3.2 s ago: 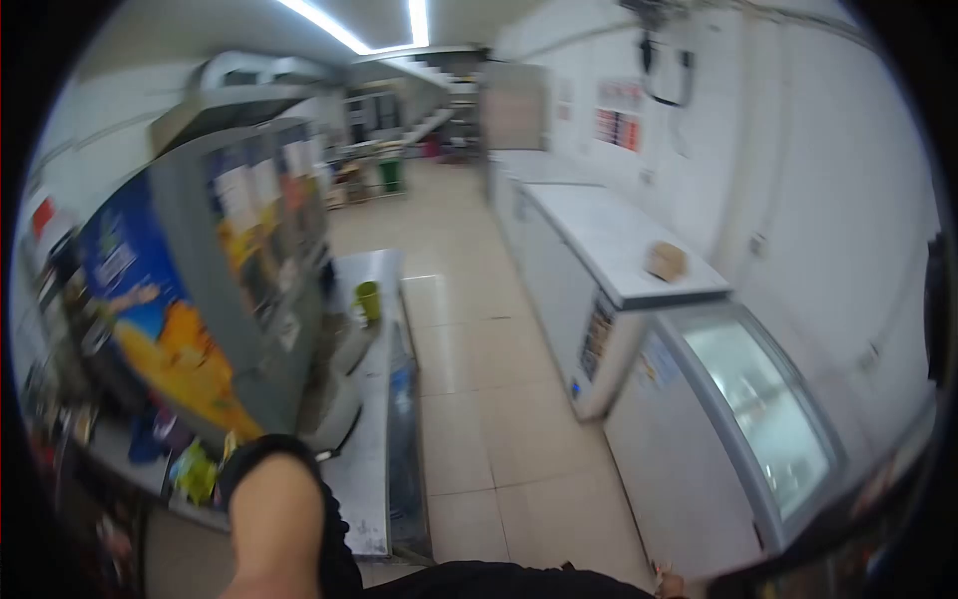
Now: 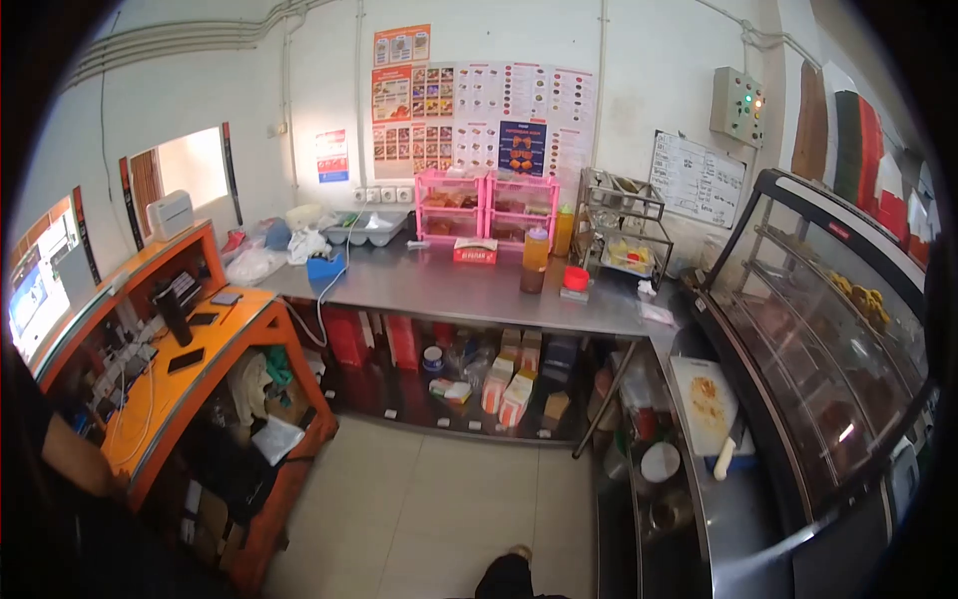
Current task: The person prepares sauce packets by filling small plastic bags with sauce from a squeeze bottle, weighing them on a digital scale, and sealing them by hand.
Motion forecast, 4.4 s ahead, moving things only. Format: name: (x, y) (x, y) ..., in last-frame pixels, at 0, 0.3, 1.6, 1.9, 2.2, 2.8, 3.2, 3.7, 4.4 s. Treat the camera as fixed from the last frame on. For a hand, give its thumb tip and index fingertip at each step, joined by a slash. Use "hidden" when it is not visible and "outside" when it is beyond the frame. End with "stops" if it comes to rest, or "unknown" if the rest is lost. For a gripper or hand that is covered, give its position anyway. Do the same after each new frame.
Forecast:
stack of small clear zip bags: (657, 313) (657, 313) (616, 299) (591, 275) (596, 268) (590, 310) (606, 305) (632, 304) (632, 304)
small clear zip bag: hidden hidden hidden hidden hidden hidden hidden (665, 273) (581, 296)
left hand: (430, 557)/(429, 550) (454, 465)/(449, 465) (564, 299)/(568, 298) (591, 276)/(595, 265) (593, 266)/(606, 278) (586, 307)/(591, 305) (580, 292)/(568, 284) (581, 300)/(564, 287) (582, 299)/(583, 305)

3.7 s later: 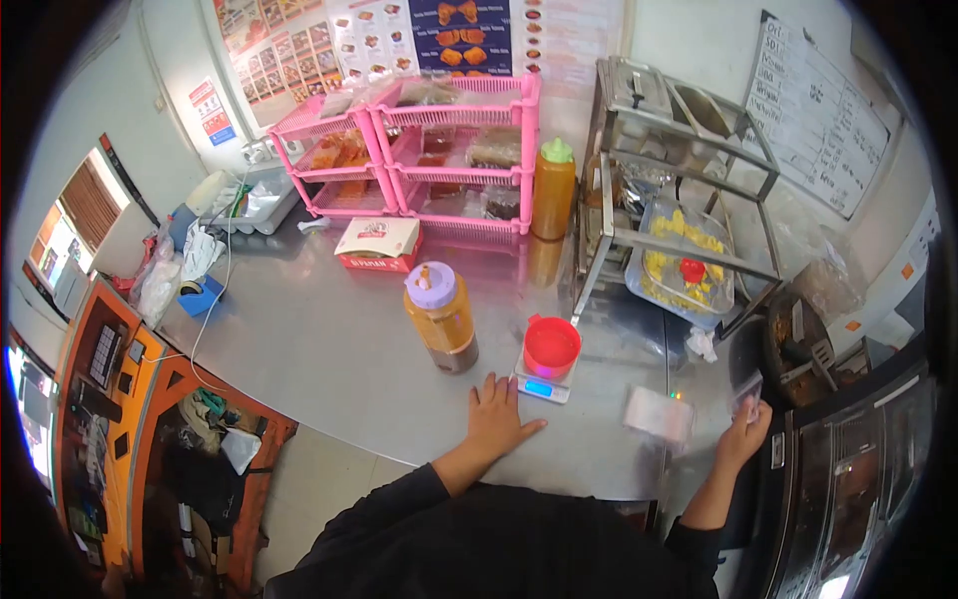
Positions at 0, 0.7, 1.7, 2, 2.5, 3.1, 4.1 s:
sauce squeeze bottle with purple cap: (442, 317) (442, 317) (442, 317) (442, 317) (442, 317) (436, 299) (425, 236)
small clear zip bag: (747, 395) (526, 449) (499, 470) (484, 466) (399, 402) (315, 315) (322, 334)
left hand: (541, 422)/(512, 379) (522, 465)/(527, 468) (495, 449)/(490, 450) (483, 442)/(489, 436) (409, 424)/(425, 395) (325, 342)/(338, 293) (335, 324)/(369, 299)
right hand: (746, 401)/(749, 405) (527, 444)/(546, 438) (508, 469)/(498, 455) (501, 472)/(495, 461) (454, 365)/(484, 307) (429, 328)/(442, 262) (416, 249)/(384, 221)

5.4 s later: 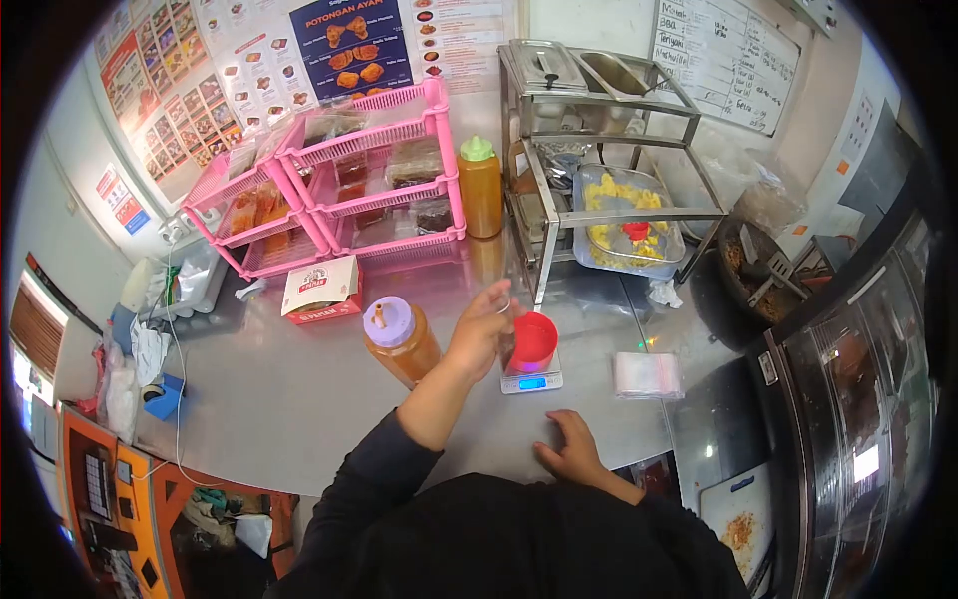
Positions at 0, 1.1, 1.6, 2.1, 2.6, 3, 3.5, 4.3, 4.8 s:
small clear zip bag: (506, 338) hidden (571, 433) (570, 431) (575, 369) (545, 366) (535, 322) (536, 310) (536, 310)
small silver digital scale: (531, 377) (531, 377) (531, 377) (531, 377) (536, 377) (510, 397) stops
red plastic cup: (530, 341) (530, 341) (530, 341) (530, 341) (531, 342) (491, 366) stops
left hand: (508, 326)/(508, 285) (562, 379)/(547, 382) (565, 434)/(554, 430) (574, 421)/(567, 418) (533, 370)/(501, 336) (502, 397)/(464, 366) (485, 416)/(450, 395) (498, 423)/(486, 411) (612, 418)/(607, 410)
right hand: (540, 445)/(549, 414) (572, 410)/(590, 378) (584, 418)/(575, 419) (578, 419)/(571, 422) (575, 345)/(569, 349) (540, 341)/(536, 347) (545, 303)/(541, 302) (633, 330)/(647, 310) (663, 381)/(689, 362)

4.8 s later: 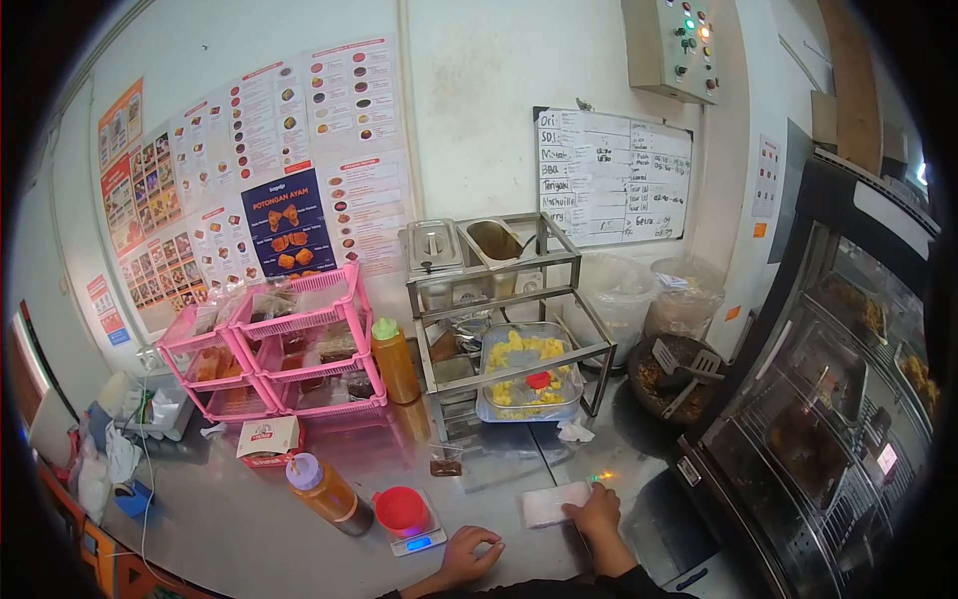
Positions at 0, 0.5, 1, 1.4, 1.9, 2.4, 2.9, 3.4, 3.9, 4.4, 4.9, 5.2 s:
stack of small clear zip bags: (555, 505) (500, 533) (499, 533) (496, 527) (506, 497) stops
small clear zip bag: hidden hidden hidden hidden (546, 508) (505, 543) (497, 547) (467, 548) (420, 573) (372, 571) (301, 554) (290, 552)
left hand: (502, 547)/(496, 542) (534, 550)/(522, 526) (524, 546)/(520, 547) (527, 539)/(522, 539) (527, 510)/(527, 497) (508, 563)/(495, 560) (496, 548)/(490, 554) (460, 548)/(452, 552) (415, 563)/(417, 561) (374, 590)/(392, 571) (306, 572)/(314, 545) (293, 566)/(304, 543)
right hand: (568, 510)/(596, 488) (530, 534)/(539, 528) (532, 553)/(530, 547) (537, 547)/(537, 544) (554, 517)/(559, 503) (511, 543)/(515, 532) (500, 542)/(505, 547) (477, 548)/(483, 546) (438, 578)/(430, 569) (383, 593)/(373, 589) (318, 511)/(352, 459) (322, 514)/(350, 468)

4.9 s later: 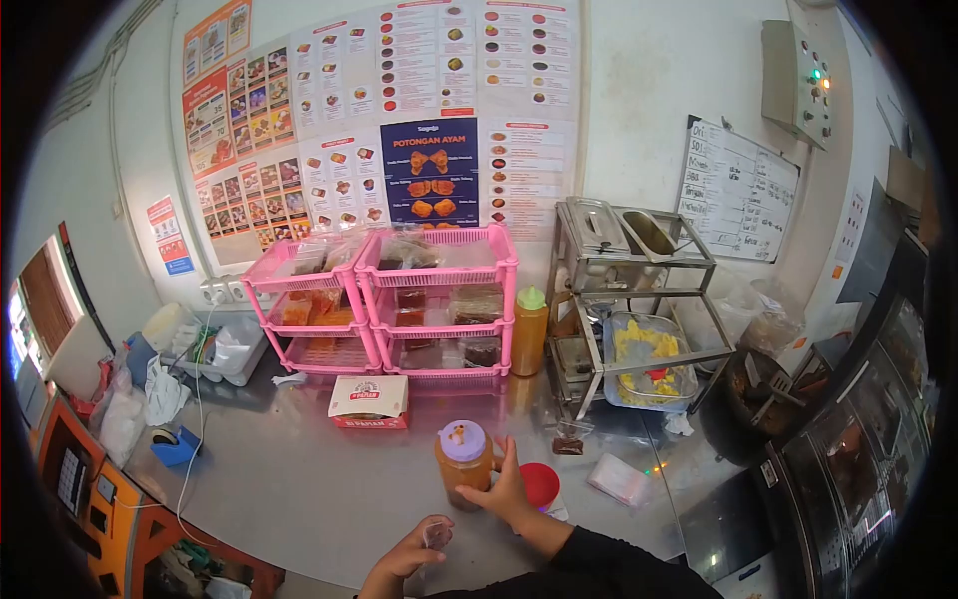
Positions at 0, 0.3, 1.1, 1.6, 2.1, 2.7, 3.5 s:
sauce squeeze bottle with purple cap: (465, 467) (466, 465) (435, 428) (428, 425) (447, 429) (416, 494) (418, 495)
small clear zip bag: (436, 538) (423, 536) (342, 511) (356, 520) (353, 536) (349, 543) (509, 568)
left hand: (444, 559)/(451, 526) (427, 553)/(437, 525) (356, 543)/(355, 493) (369, 545)/(378, 506) (363, 531)/(372, 494) (329, 541)/(339, 490) (492, 572)/(491, 573)
right hand: (462, 490)/(511, 434) (455, 491)/(496, 442) (445, 449)/(411, 405) (426, 450)/(388, 442) (451, 457)/(409, 431) (423, 527)/(433, 466) (520, 560)/(513, 561)

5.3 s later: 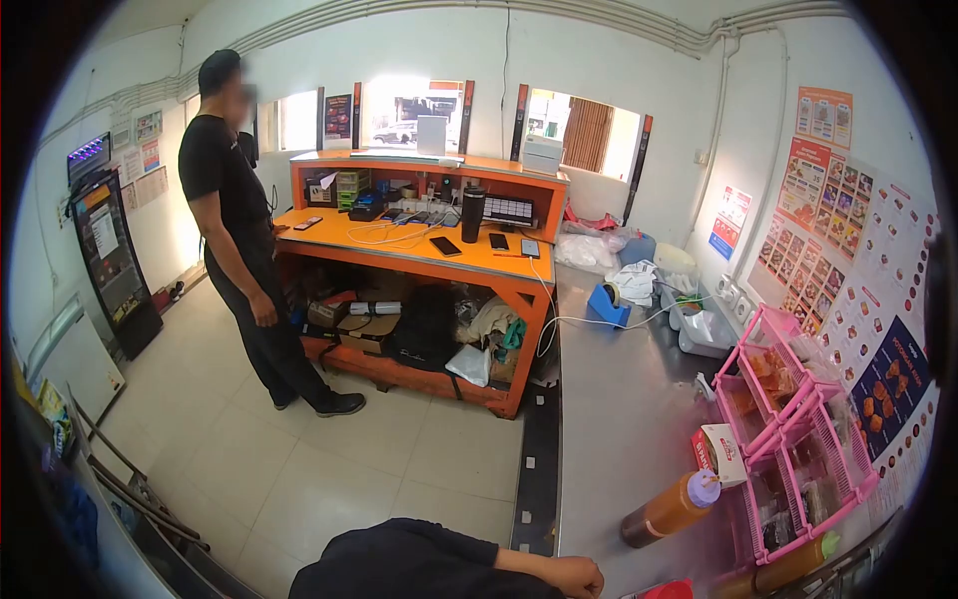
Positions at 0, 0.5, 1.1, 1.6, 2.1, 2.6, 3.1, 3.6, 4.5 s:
small clear zip bag: hidden hidden outside outside (679, 597) outside outside stops

